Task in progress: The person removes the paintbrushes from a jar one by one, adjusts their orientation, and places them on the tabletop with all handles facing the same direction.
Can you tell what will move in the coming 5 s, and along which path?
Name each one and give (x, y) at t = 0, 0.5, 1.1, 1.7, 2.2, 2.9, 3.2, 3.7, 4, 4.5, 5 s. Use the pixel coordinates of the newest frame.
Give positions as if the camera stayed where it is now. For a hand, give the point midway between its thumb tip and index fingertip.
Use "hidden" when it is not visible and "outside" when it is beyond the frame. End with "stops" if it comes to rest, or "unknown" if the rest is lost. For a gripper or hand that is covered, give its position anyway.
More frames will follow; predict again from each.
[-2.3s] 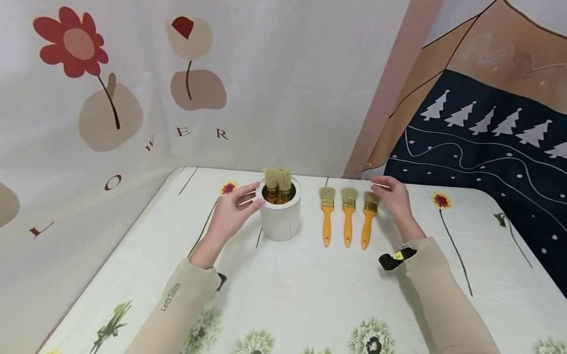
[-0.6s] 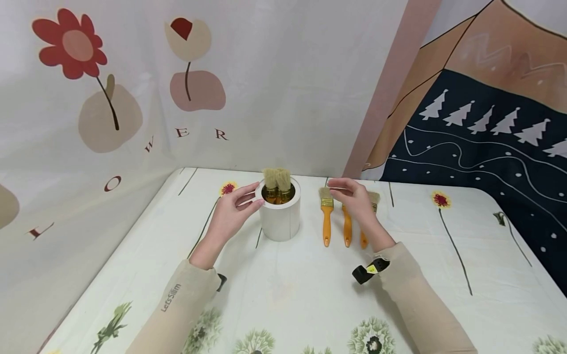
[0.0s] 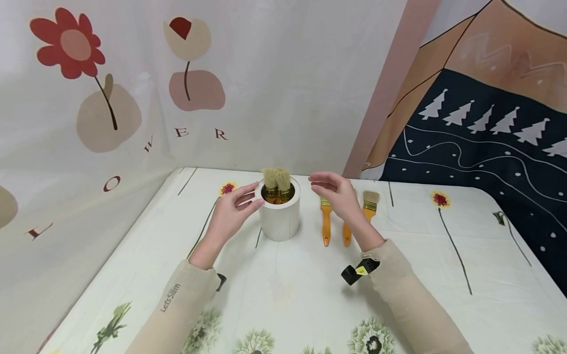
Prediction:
orange-handled paintbrush: (283, 191) (283, 191) (284, 192) (283, 193) (282, 194) (288, 188) (295, 180) (315, 168) (332, 173) (359, 181) (379, 189)
right hand: (304, 182) (281, 176) (276, 187) (275, 187) (274, 195) (288, 178) (298, 167) (326, 153) (344, 155) (371, 161) (391, 168)

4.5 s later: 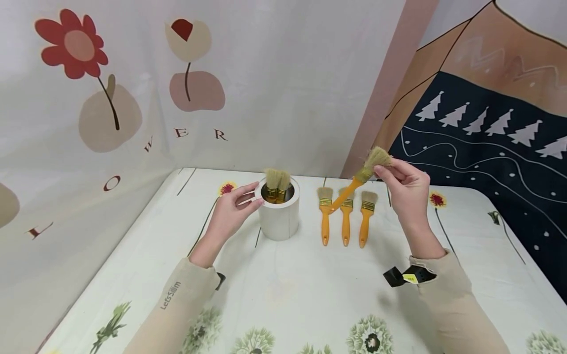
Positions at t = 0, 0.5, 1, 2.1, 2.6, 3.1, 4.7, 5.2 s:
orange-handled paintbrush: hidden hidden (384, 196) (397, 214) (392, 217) (389, 219) (392, 222) (392, 222)
right hand: (369, 161) (389, 168) (398, 176) (402, 193) (395, 196) (388, 196) (378, 186) (369, 185)

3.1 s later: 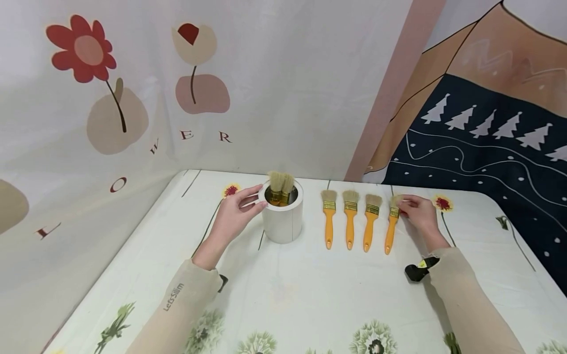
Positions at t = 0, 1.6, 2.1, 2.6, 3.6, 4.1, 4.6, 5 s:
right hand: (393, 199) (382, 189) (373, 188) (366, 189) (350, 194) (333, 191) (289, 184) (269, 180)

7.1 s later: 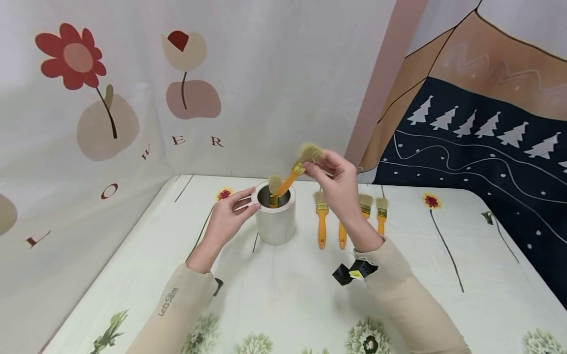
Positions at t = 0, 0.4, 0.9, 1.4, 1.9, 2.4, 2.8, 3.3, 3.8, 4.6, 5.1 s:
orange-handled paintbrush: (294, 174) (322, 169) (348, 171) (370, 180) (387, 194) (397, 208) (399, 219) (397, 223) (398, 226) (398, 231) (398, 231)
right hand: (298, 160) (326, 155) (353, 156) (377, 163) (394, 174) (400, 186) (402, 198) (396, 208) (392, 213) (389, 198) (353, 186)

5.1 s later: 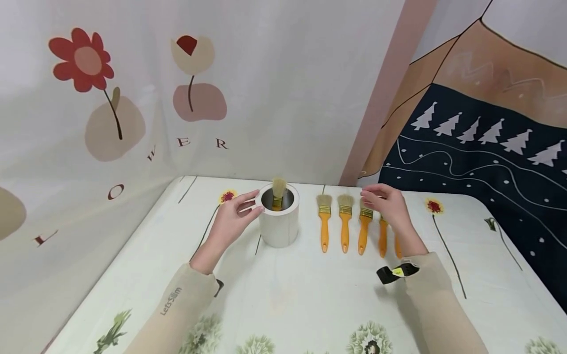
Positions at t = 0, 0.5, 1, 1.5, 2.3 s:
orange-handled paintbrush: (277, 202) (277, 202) (277, 201) (289, 186) (406, 210)
right hand: (356, 190) (313, 184) (274, 183) (291, 162) (412, 173)

